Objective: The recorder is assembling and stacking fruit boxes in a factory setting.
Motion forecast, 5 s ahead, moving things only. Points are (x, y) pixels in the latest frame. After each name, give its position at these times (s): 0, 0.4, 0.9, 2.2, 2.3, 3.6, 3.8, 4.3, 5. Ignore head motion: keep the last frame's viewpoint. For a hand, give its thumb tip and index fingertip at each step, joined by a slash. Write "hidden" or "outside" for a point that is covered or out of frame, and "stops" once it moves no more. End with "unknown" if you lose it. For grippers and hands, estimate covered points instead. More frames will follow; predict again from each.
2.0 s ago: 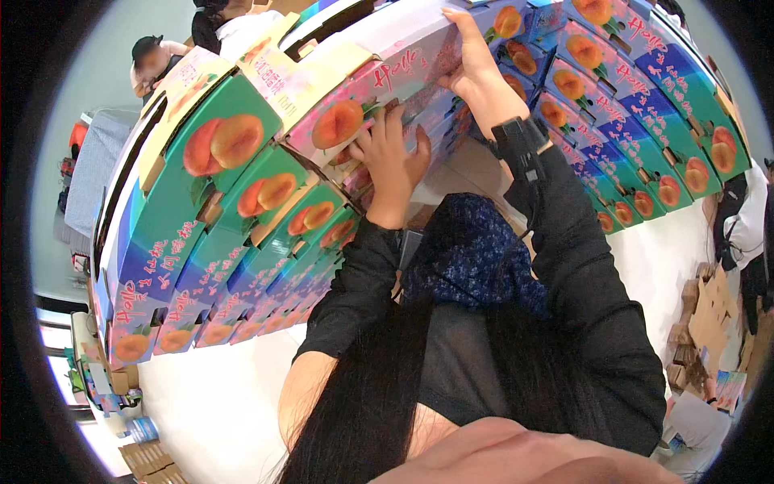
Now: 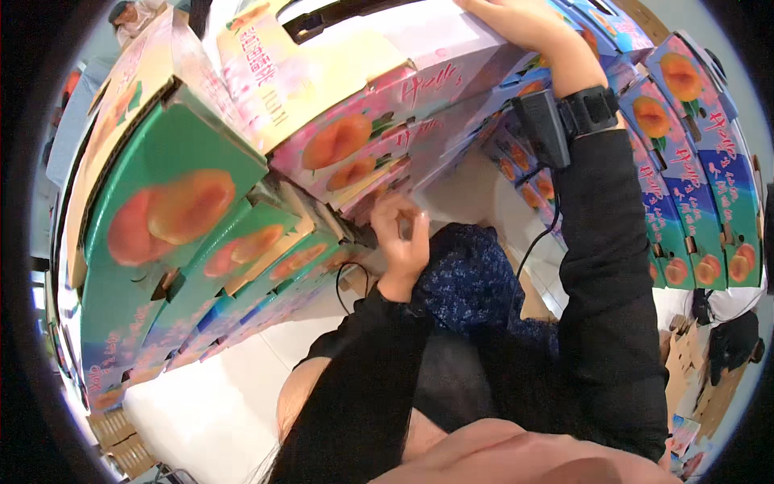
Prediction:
pink and blue peach box: (405, 73) (402, 65) (421, 51) stops
left hand: (424, 215)/(404, 196) (418, 237)/(346, 231) (424, 209)/(343, 198) (432, 225)/(369, 212) (432, 225)/(369, 212) (489, 257)/(483, 241) (492, 255)/(486, 242) stops
right hand: outside outside (518, 102)/(545, 92) (504, 100)/(551, 55) (504, 99)/(552, 54) (590, 50)/(578, 1) (588, 50)/outside (607, 67)/(585, 1) (539, 46)/outside

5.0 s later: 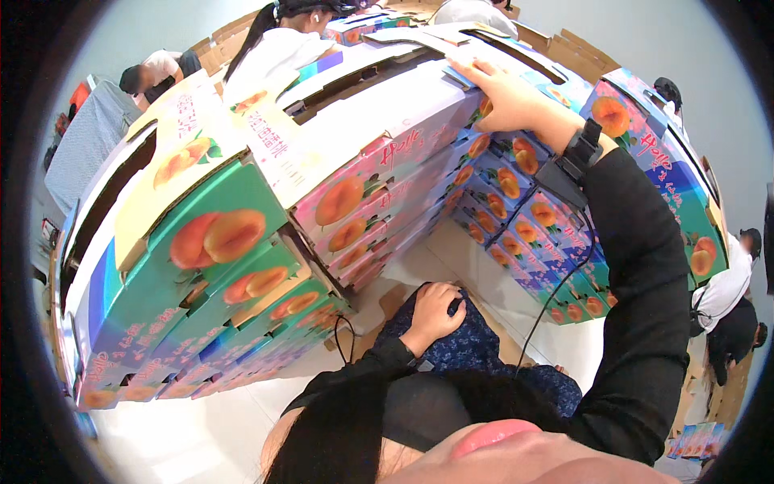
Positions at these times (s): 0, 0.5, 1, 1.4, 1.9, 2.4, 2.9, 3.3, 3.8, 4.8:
left hand: (462, 303)/(459, 296) (458, 311)/(456, 303) (457, 304)/(457, 297) (461, 312)/(463, 299) (460, 299)/(458, 285) (458, 300)/(456, 287) (461, 350)/(476, 335) (247, 416)/(214, 482) (152, 238)/(107, 212) (265, 148)/(244, 90)
right hand: (488, 121)/(455, 61) (489, 117)/(466, 72) (515, 155)/(515, 98) (525, 353)/(527, 346) (495, 351)/(494, 347) (486, 346)/(488, 338) (498, 354)/(496, 339) (498, 360)/(501, 352) stops

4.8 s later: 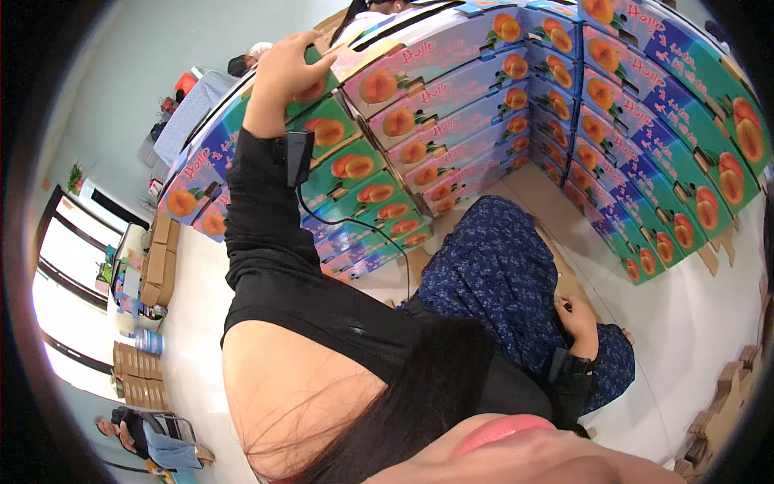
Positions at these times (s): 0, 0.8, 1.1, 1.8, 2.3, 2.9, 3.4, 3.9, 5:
left hand: (331, 56)/(319, 33) (311, 59)/(288, 48) (293, 77)/(261, 62) (198, 238)/(211, 230) (207, 235)/(219, 221) (213, 229)/(215, 220) (216, 223)/(216, 217) (217, 258)/(242, 245) (315, 293)/(313, 285)

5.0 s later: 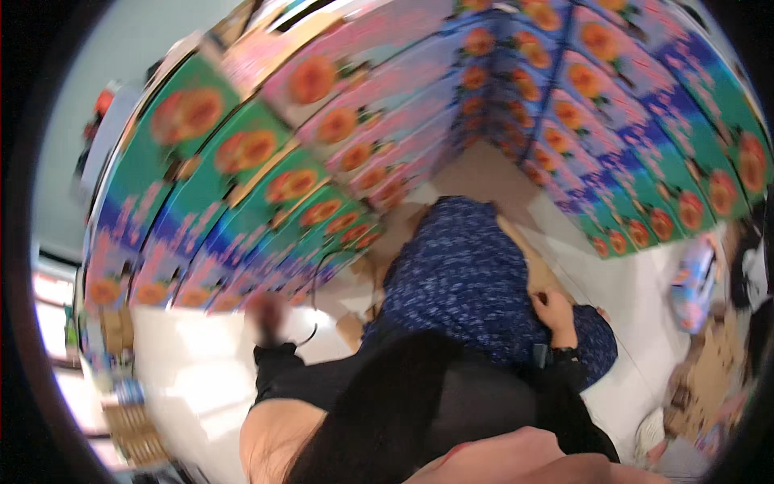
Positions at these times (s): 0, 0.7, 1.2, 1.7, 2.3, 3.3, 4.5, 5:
pink and blue peach box: (694, 284) (694, 284) (694, 284) (711, 326) (696, 347) (668, 377) hidden outside
left hand: (270, 309)/(266, 301) (332, 274)/(320, 266) (377, 269)/(363, 260) (410, 263)/(396, 254) (429, 258)/(419, 248) (394, 261)/(390, 256) (437, 267)/(453, 270) (438, 263)/(450, 265)
right hand: (532, 297)/(535, 292) (553, 295)/(554, 290) (618, 370)/(624, 369) (646, 324)/(665, 326) (622, 343)/(644, 347) (649, 384)/(646, 382) unknown

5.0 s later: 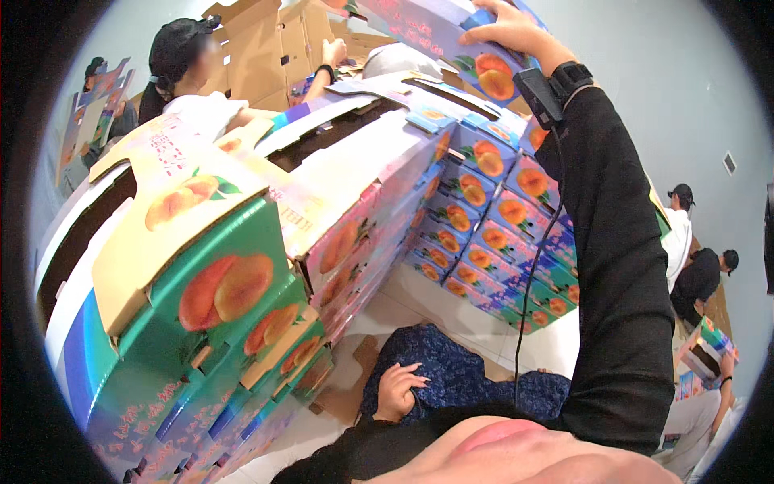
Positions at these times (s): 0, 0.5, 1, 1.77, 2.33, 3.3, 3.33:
pink and blue peach box: (441, 36) (424, 80) (398, 102) (351, 102) (343, 135) (288, 102) (288, 102)
right hand: (468, 42)/(474, 8) (466, 92)/(466, 61) (507, 107)/(463, 69) (462, 107)/(397, 53) (426, 116)/(358, 69) (598, 318)/(616, 300) (591, 330)/(611, 313)

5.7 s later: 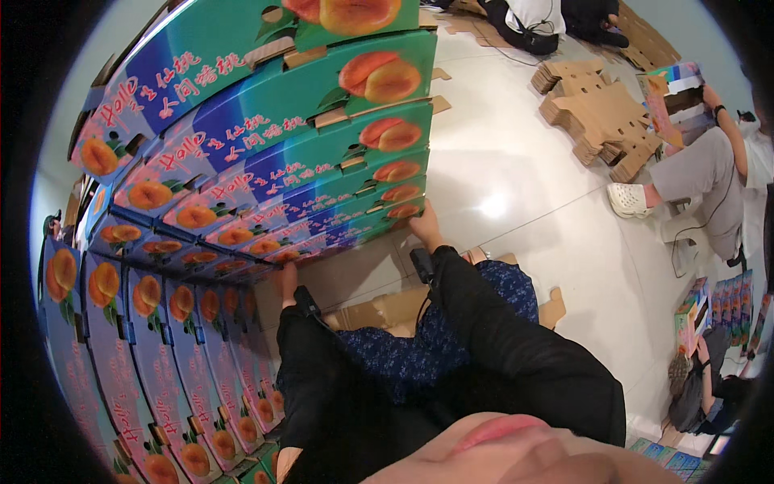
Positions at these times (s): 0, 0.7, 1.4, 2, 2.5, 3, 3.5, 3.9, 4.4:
stack of green and blue peach boxes: (284, 139) (275, 156) (335, 135) (449, 127) (511, 100) stops
left hand: (285, 257)/(279, 259) (279, 272)/(275, 269) (306, 271)/(309, 270) (361, 260)/(365, 256) (430, 256)/(443, 250) (411, 270)/(417, 257) (368, 295)/(368, 284) (327, 301)/(326, 292) (276, 270)/(268, 266)
right hand: (407, 214)/(413, 195) (396, 215)/(403, 202) (439, 208)/(447, 204) (497, 219)/(505, 200) (469, 251)/(467, 248) (409, 271)/(413, 258) (380, 305)/(384, 288) (390, 302)/(394, 291) (397, 297)/(398, 287)

